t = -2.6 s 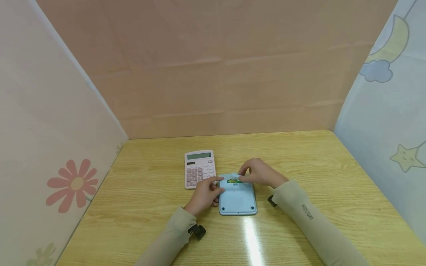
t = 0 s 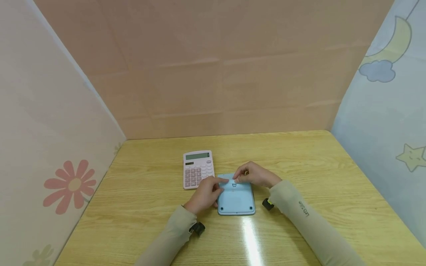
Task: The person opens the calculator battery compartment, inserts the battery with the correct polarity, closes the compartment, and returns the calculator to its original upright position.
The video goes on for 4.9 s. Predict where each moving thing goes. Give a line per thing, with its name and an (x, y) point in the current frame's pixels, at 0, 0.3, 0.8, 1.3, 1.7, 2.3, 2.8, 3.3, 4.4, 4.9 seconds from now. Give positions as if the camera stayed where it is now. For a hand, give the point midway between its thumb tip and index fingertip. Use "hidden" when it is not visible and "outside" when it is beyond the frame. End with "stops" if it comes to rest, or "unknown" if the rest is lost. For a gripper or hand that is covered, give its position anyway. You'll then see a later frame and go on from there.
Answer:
light blue calculator: (236, 195) (236, 195) (236, 195) (236, 195) (236, 195) (237, 189) (239, 182) (230, 176) (234, 177) (234, 176)
left hand: (229, 188) (230, 188) (230, 187) (230, 188) (229, 188) (234, 189) (237, 182) (228, 174) (225, 184) (229, 188)
right hand: (239, 182) (241, 183) (241, 185) (242, 186) (244, 180) (251, 173) (247, 166) (233, 173) (237, 190) (238, 190)

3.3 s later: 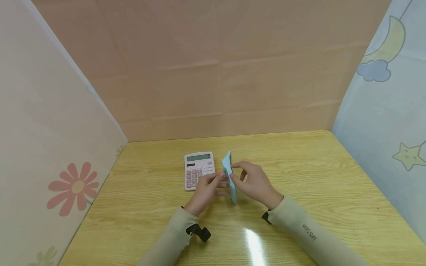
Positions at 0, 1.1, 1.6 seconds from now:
left hand: (229, 175) (226, 185) (230, 189)
right hand: (234, 174) (238, 190) (238, 190)

